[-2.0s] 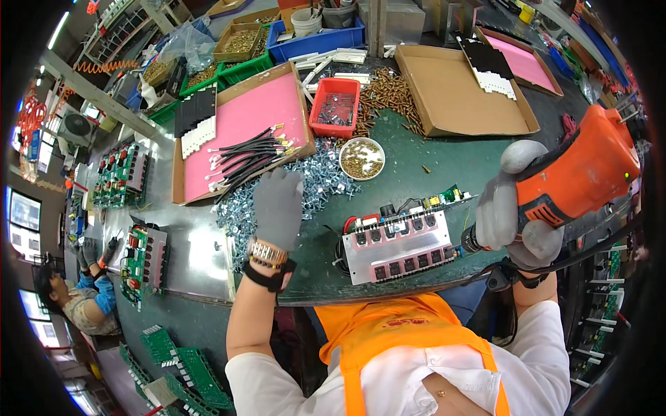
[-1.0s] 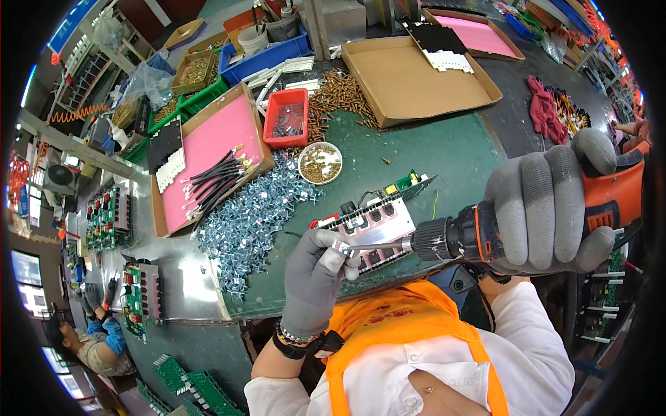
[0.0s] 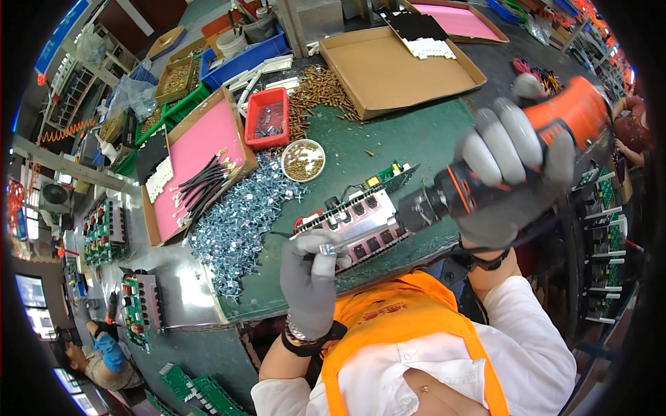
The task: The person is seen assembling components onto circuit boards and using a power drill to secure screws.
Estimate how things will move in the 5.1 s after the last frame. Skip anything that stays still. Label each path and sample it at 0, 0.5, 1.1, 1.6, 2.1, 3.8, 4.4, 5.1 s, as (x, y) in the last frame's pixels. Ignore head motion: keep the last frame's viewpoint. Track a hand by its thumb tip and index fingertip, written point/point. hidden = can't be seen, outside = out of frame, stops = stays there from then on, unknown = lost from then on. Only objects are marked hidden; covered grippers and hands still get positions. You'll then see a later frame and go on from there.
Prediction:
orange power drill: (510, 156) (499, 105) (474, 93) (445, 97) (445, 117) (463, 201) (417, 246) (397, 123)
screw with metal clamp plate: (327, 250) (370, 201) hidden hidden hidden (339, 219) stops
screw with metal clamp plate: hidden hidden hidden hidden hidden hidden (317, 244) (265, 245)
left hand: (327, 250)/(326, 244) (384, 260)/(363, 230) (389, 262)/(354, 206) (387, 265)/(361, 210) (391, 262)/(360, 209) (288, 223)/(295, 220) (301, 250)/(312, 239) (330, 282)/(296, 214)
right hand: (570, 144)/(527, 74) (525, 94)/(474, 42) (437, 162)/(371, 72) (418, 190)/(361, 92) (404, 199)/(366, 108) (553, 266)/(508, 52) (515, 319)/(465, 86) (385, 151)/(324, 51)

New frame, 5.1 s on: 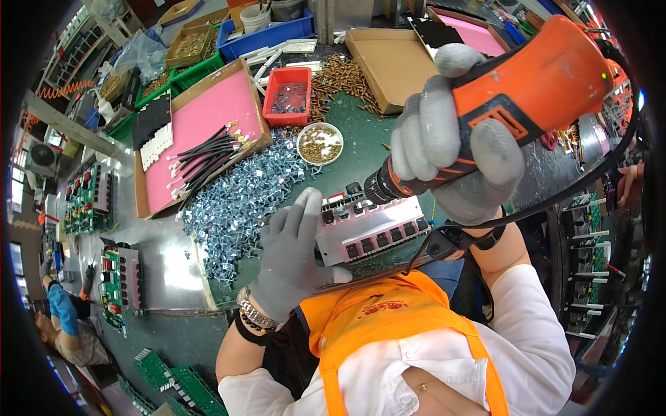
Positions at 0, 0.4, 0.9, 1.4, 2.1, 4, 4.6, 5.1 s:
orange power drill: (499, 109) (472, 96) (372, 132) (378, 155) (504, 239) (536, 220) (476, 316) (463, 315)
screw with metal clamp plate: hidden hidden hidden hidden hidden (370, 271) (321, 291) (315, 293)
left hand: (340, 271)/(318, 195) (342, 267)/(328, 206) (348, 270)/(333, 217) (350, 270)/(334, 216) (316, 172)/(320, 171) (363, 275)/(367, 258) (370, 272)/(373, 253) (375, 267)/(374, 251)
right hand: (495, 128)/(433, 31) (398, 139)/(365, 59) (384, 247)/(285, 101) (388, 286)/(293, 174) (481, 338)/(464, 216) (462, 289)/(434, 162) (429, 385)/(377, 312) (405, 368)/(377, 282)

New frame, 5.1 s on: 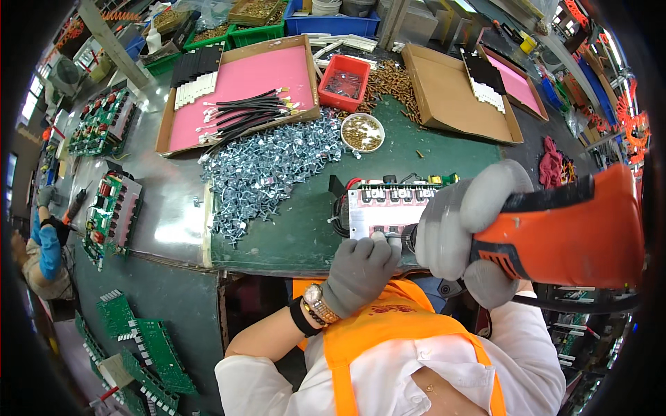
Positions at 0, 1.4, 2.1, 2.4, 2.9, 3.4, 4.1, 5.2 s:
orange power drill: (536, 237) (581, 243) (591, 238) (581, 243) (589, 253) (584, 223) (572, 238) (584, 219)
screw with metal clamp plate: hidden hidden (364, 215) (366, 230) (365, 235) (379, 237) (416, 236) (415, 233)
left hand: (390, 258)/(393, 242) (346, 162)/(350, 155) (380, 202)/(392, 208) (375, 227)/(385, 222) (377, 234)/(385, 230) (407, 255)/(408, 237) (412, 263)/(415, 241) (318, 125)/(323, 123)
right hand: (469, 313)/(479, 204) (545, 289)/(545, 197) (595, 290)/(619, 198) (585, 291)/(605, 211) (587, 310)/(614, 214) (555, 256)/(557, 173) (527, 295)/(532, 209) (547, 291)/(543, 198)

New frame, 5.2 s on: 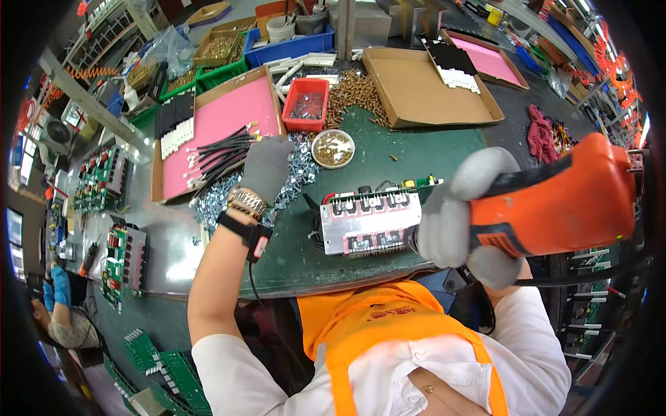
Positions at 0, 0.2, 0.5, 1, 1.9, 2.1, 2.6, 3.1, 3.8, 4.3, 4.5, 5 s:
orange power drill: (536, 208) (558, 222) (568, 220) (576, 219) (575, 243) (577, 233) (568, 207) (555, 212) (543, 216) (551, 193) (562, 198) (593, 193)
screw with metal clamp plate: hidden hidden hidden hidden (387, 239) (397, 242) (446, 231) (446, 219) (433, 219) (449, 210) (456, 207) (471, 199)
left hand: (289, 152)/(294, 148) (293, 147)/(296, 147) (288, 149)/(290, 144) (335, 188)/(341, 172) (387, 243)/(395, 237) (401, 244)/(406, 230) (409, 266)/(425, 240) (412, 260)/(416, 244) (413, 260)/(417, 247) (417, 254)/(421, 243) (423, 247)/(428, 235) (384, 157)/(390, 153)
right hand: (495, 298)/(473, 195) (526, 276)/(517, 179) (530, 259)/(533, 161) (596, 266)/(607, 170) (582, 306)/(615, 183) (583, 298)/(610, 179) (525, 230)/(520, 170) (511, 292)/(518, 195) (501, 290)/(504, 199) (515, 246)/(500, 147) (565, 240)/(551, 134) (602, 219)/(597, 147)

